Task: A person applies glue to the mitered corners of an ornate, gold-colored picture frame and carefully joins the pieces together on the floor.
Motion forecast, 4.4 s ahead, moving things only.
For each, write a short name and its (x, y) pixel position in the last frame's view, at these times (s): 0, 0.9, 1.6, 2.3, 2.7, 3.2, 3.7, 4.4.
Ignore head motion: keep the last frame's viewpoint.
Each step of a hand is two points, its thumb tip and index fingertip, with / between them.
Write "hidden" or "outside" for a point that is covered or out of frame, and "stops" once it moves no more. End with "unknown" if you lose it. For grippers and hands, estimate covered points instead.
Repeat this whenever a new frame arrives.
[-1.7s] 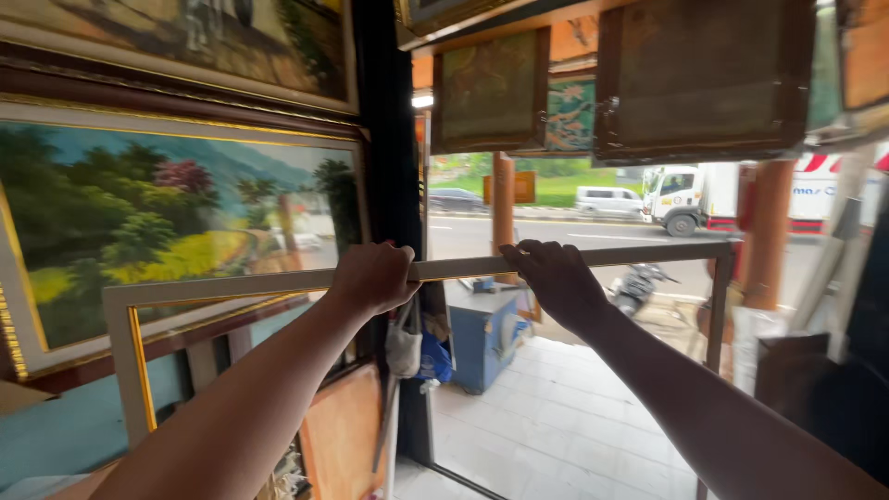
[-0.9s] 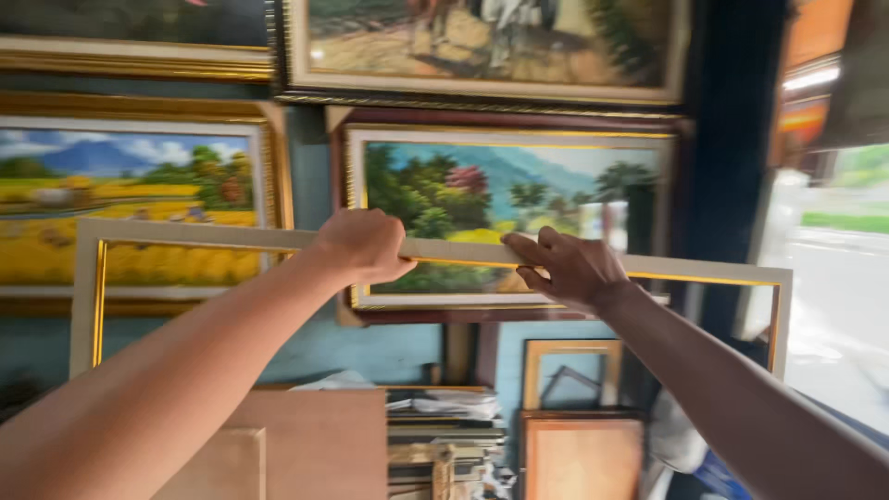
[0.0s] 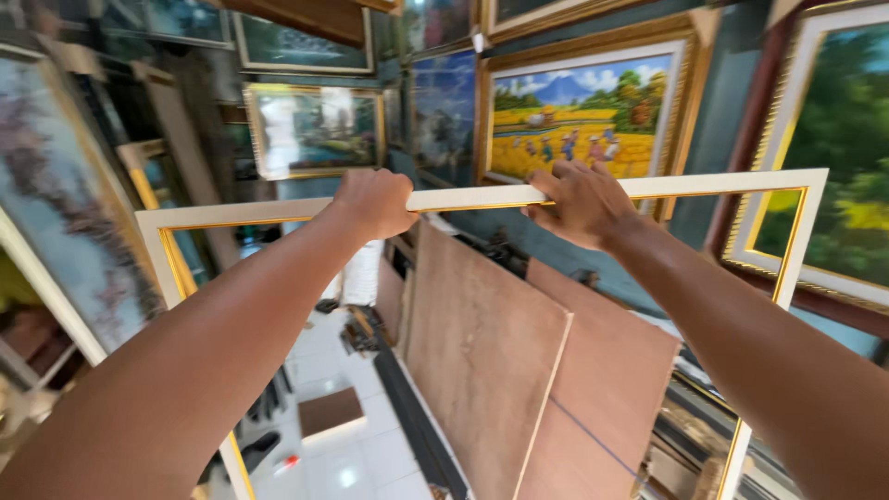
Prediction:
large cream picture frame with gold trim and dark back: (472, 199) (420, 216) (420, 267) (590, 444) outside hidden hidden hidden
left hand: (421, 222)/(405, 212) (369, 241)/(353, 202) (371, 301)/(351, 271) outside outside unknown
right hand: (518, 218)/(531, 193) (477, 229)/(474, 212) (486, 272)/(476, 263) (669, 463)/(633, 408) outside unknown

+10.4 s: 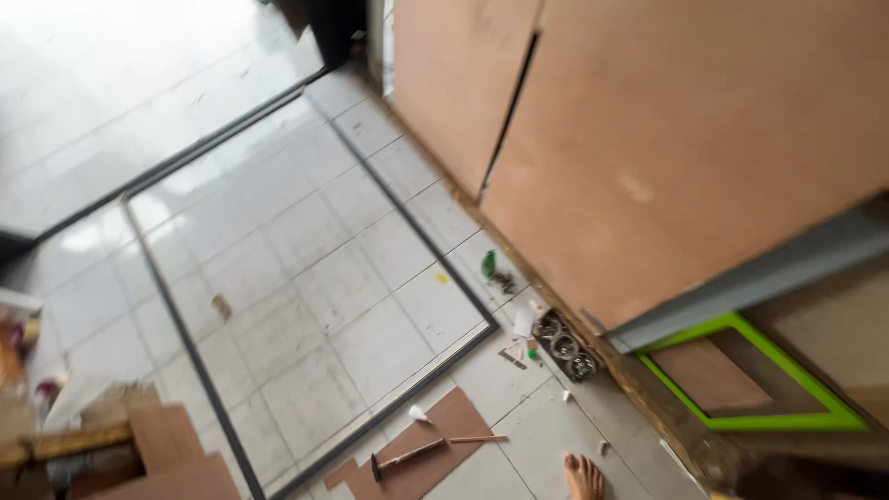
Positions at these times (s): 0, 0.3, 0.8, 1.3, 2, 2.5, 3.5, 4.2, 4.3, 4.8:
metal cutter blade: (513, 358) (513, 358) (513, 358) (504, 361) (550, 348) (537, 341) (498, 366) (486, 359) stops
small brown plywood piece: hidden hidden hidden hidden hidden (539, 393) (477, 358) stops
left hand: outside/(428, 492) (481, 471)/(470, 455) (488, 377)/(478, 362) (492, 348)/(495, 340) (533, 352)/(539, 344) (530, 356)/(534, 353) (480, 369)/(477, 366) (485, 365)/(484, 369) stops

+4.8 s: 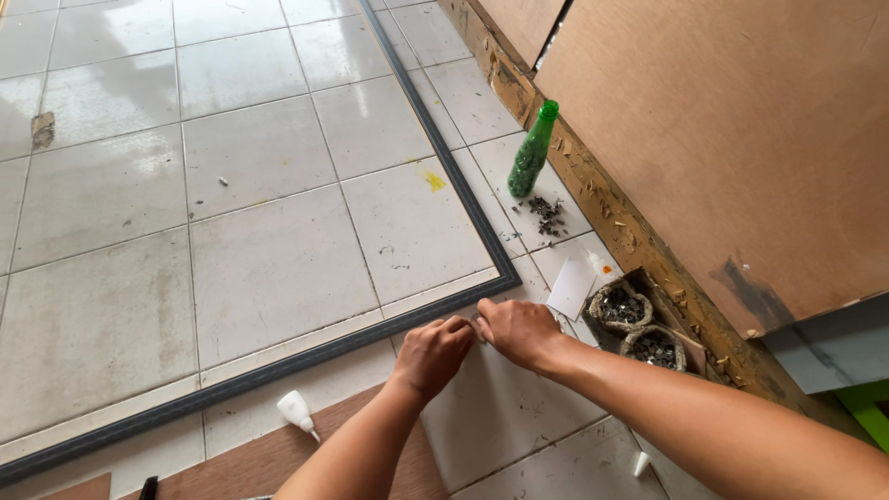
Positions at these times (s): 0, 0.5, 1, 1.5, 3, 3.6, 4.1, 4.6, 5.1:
metal cutter blade: (478, 326) (476, 325) (476, 326) (474, 324) (507, 326) (481, 322) (480, 316) (494, 332) (557, 394)
small brown plywood piece: (471, 329) (470, 327) (468, 328) (468, 326) (483, 326) (474, 325) (474, 321) (482, 326) (486, 318)
left hand: (470, 342)/(467, 350) (469, 340)/(465, 348) (470, 342)/(468, 348) (470, 343)/(466, 347) (474, 344)/(479, 335) (480, 338)/(474, 345) (478, 337)/(473, 342) (480, 335)/(475, 336) (487, 342)/(487, 334)
right hand: (480, 326)/(490, 327) (478, 325)/(488, 328) (475, 326)/(488, 328) (477, 324)/(484, 325) (509, 331)/(520, 343) (487, 322)/(496, 330) (478, 320)/(488, 324) (497, 352)/(499, 356) (525, 342)/(534, 339)

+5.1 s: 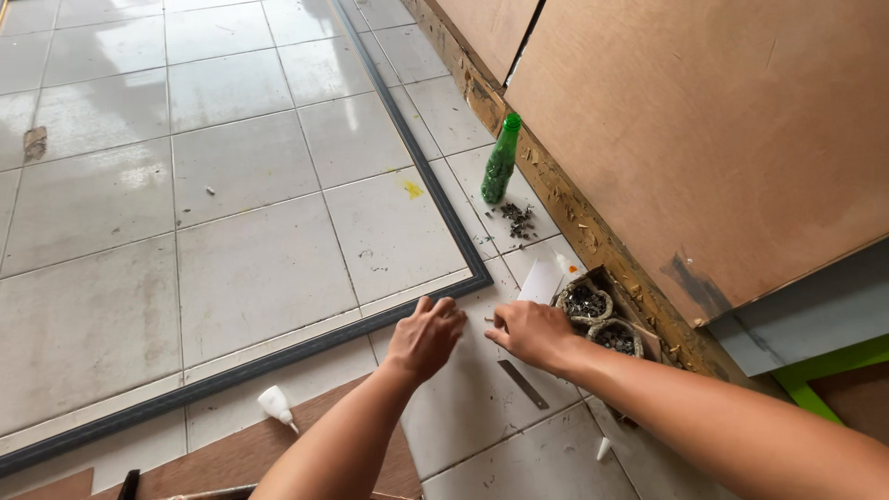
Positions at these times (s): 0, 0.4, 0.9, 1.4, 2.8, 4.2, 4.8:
metal cutter blade: (524, 385) (524, 385) (524, 385) (524, 385) (524, 385) (462, 320) (460, 325)
left hand: (458, 341)/(458, 333) (461, 312)/(468, 326) (471, 329)/(478, 316) (468, 331)/(473, 323) (464, 341)/(465, 348) (458, 347)/(454, 354) (455, 345)/(453, 353)
right hand: (493, 339)/(503, 337) (464, 340)/(462, 329) (480, 330)/(477, 326) (479, 326)/(479, 325) (487, 341)/(502, 333) (460, 331)/(468, 334) (462, 328)/(470, 331)

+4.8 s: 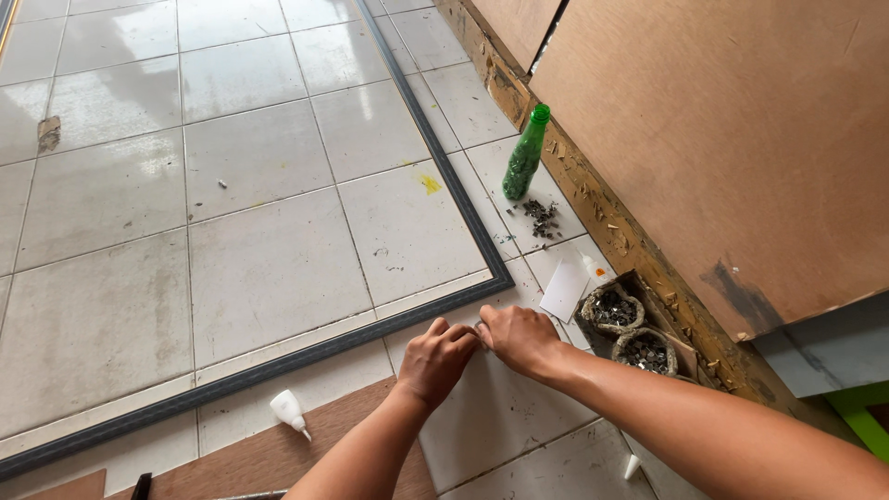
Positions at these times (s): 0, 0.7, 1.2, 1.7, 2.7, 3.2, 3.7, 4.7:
metal cutter blade: (481, 331) (480, 334) (483, 338) (510, 335) (487, 321) stops
left hand: (474, 349)/(471, 357) (473, 347)/(468, 354) (476, 347)/(470, 354) (481, 333)/(478, 333) (480, 336)/(477, 345) stops
right hand: (482, 332)/(490, 335) (477, 332)/(485, 338) (489, 354)/(488, 360) (510, 345)/(522, 357) (491, 324)/(497, 334) stops

